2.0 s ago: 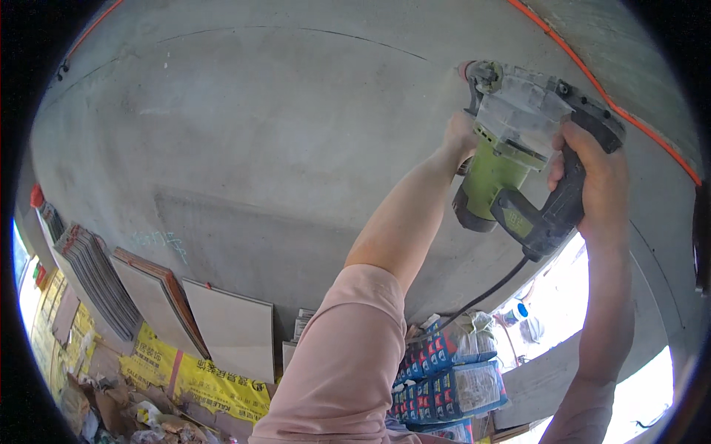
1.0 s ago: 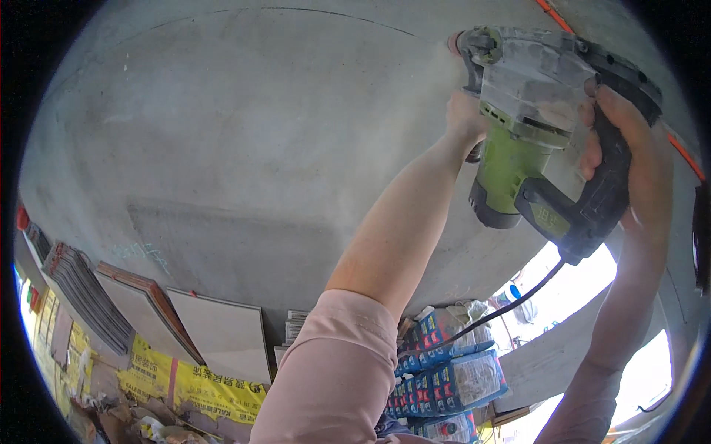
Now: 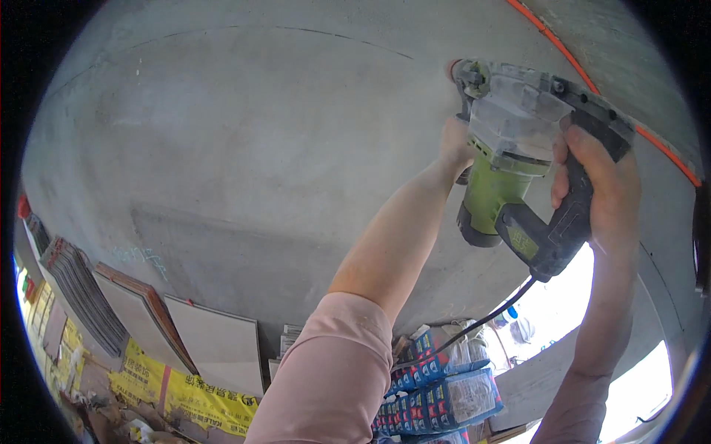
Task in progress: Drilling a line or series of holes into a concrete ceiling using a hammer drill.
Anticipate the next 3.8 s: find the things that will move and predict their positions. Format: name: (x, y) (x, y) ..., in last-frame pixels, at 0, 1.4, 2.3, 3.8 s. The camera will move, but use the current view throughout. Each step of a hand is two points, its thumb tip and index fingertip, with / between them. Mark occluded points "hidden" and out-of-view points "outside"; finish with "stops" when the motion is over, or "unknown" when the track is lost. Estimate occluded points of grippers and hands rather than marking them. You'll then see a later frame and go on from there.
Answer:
green and grey hammer drill: (515, 135) (513, 133) (512, 128) (505, 125)
left hand: (481, 137)/(473, 122) (486, 134)/(473, 126) (478, 122)/(470, 118) (472, 122)/(467, 117)
right hand: (574, 125)/(564, 144) (564, 124)/(557, 148) (557, 109)/(552, 125) (546, 106)/(540, 118)

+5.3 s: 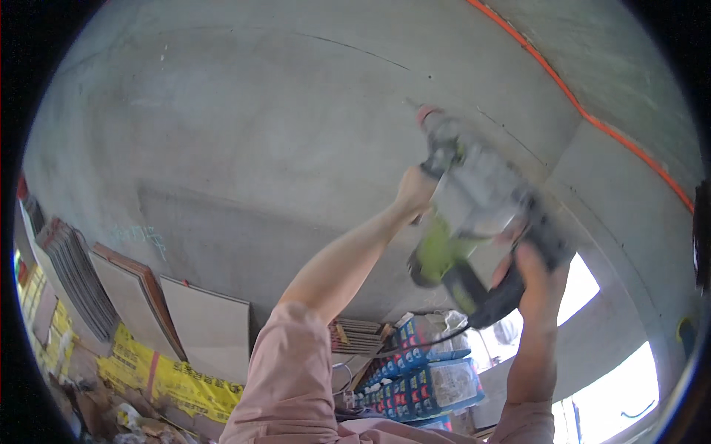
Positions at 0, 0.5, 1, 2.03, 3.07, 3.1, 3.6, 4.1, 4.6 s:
green and grey hammer drill: (480, 202) (365, 382) (366, 394) (368, 423) (280, 402) (274, 401) (198, 383) (236, 395) (223, 380)
left hand: (442, 182)/(436, 182) (331, 359)/(334, 353) (340, 391)/(326, 376) (340, 408)/(331, 395) (274, 394)/(277, 387) (269, 393)/(273, 387) (201, 373)/(210, 373) (231, 387)/(234, 379) (204, 364)/(204, 353)
right hand: (521, 247)/(518, 226) (408, 406)/(403, 397) (416, 419)/(410, 413) outside/(411, 439) outside/(317, 429) outside/(307, 429) (228, 420)/(231, 399) (277, 429)/(278, 406) (256, 421)/(251, 402)

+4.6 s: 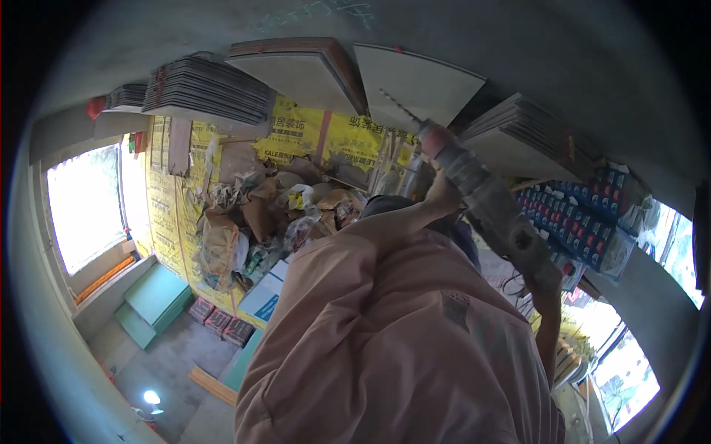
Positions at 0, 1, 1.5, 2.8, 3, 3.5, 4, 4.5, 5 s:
green and grey hammer drill: (500, 215) (498, 221) (424, 185) (342, 139) (361, 148) (384, 144) (397, 126) (655, 147) hidden
left hand: (473, 185)/(470, 167) (473, 194)/(469, 182) (408, 173)/(409, 164) (373, 147)/(375, 138) (377, 151)/(378, 141) (381, 153)/(381, 143) (413, 125)/(414, 114) unknown
right hand: (525, 273)/(530, 255) (532, 268)/(541, 247) (458, 248)/(475, 225) (361, 204)/(367, 174) (388, 216)/(396, 190) (422, 222)/(430, 199) (430, 216)/(436, 186) (621, 320)/(659, 321) unknown

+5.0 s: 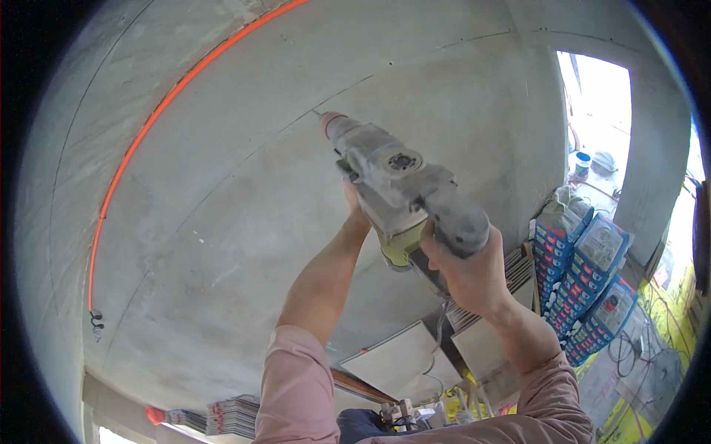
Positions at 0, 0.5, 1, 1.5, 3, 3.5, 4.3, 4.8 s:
green and grey hammer drill: (398, 191) (386, 168) (383, 166) (388, 140) (383, 136) (385, 136) (381, 136) (389, 134)
left hand: (357, 168)/(371, 166) (350, 158)/(363, 155) (353, 152)/(365, 149) (373, 140)/(374, 145) (389, 136)/(385, 136) (388, 133)/(384, 130) (376, 131)/(381, 123) (374, 125)/(386, 124)
right hand: (422, 242)/(429, 227) (406, 194)/(413, 197) (398, 190)/(402, 198) (370, 154)/(378, 147) (373, 157)/(375, 146) (371, 154)/(376, 137) (360, 155)/(365, 142) (382, 158)/(390, 121)

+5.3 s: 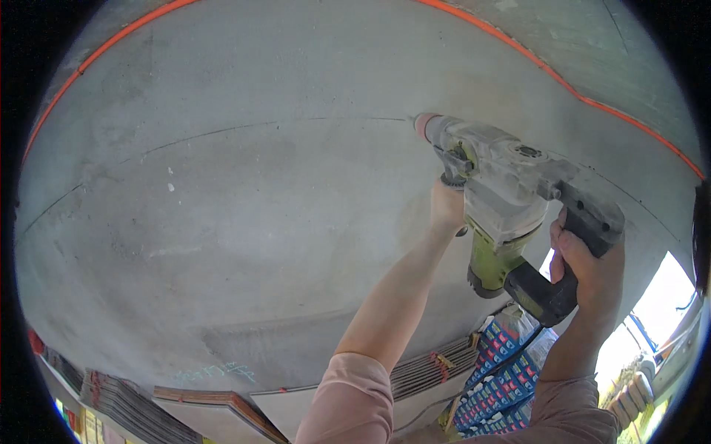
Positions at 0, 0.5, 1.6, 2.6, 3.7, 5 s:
green and grey hammer drill: (508, 198) (510, 196) (508, 193) (502, 195) (510, 197) (520, 184)
left hand: (466, 177)/(467, 179) (471, 179)/(468, 182) (472, 174)/(469, 177) (457, 167)/(466, 161) (466, 166)/(470, 156) (474, 159)/(471, 147)
right hand: (561, 235)/(566, 205) (566, 229)/(567, 207) (561, 225)/(563, 203) (546, 231)/(544, 219) (550, 241)/(548, 235) (565, 214)/(563, 210)

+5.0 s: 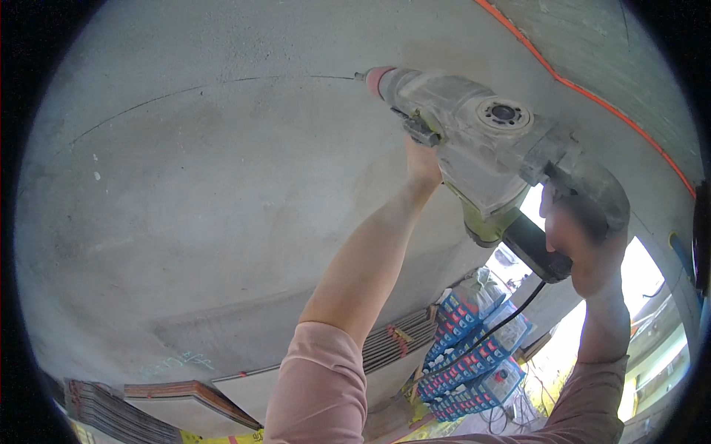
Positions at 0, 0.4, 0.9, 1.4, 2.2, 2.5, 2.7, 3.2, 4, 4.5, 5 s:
green and grey hammer drill: (491, 158) (490, 155) (488, 152) (486, 151) (487, 154) (483, 156) (486, 155) (490, 147) (485, 153) (479, 150) (484, 142)
left hand: (435, 125)/(433, 112) (432, 122)/(434, 108) (428, 117)/(440, 109) (421, 116)/(441, 106) (434, 123)/(441, 118) (433, 127)/(441, 118) (435, 128)/(439, 118) (439, 138)/(436, 146) (430, 136)/(433, 136) (425, 136)/(430, 130) (433, 135)/(434, 132)
right hand: (553, 203)/(552, 197) (553, 204)/(551, 195) (556, 198)/(552, 181) (555, 203)/(551, 179) (559, 195)/(552, 180) (557, 200)/(550, 179) (562, 197)/(554, 175) (576, 170)/(563, 153) (566, 179)/(550, 161) (558, 181)/(546, 172) (567, 156)/(552, 148)

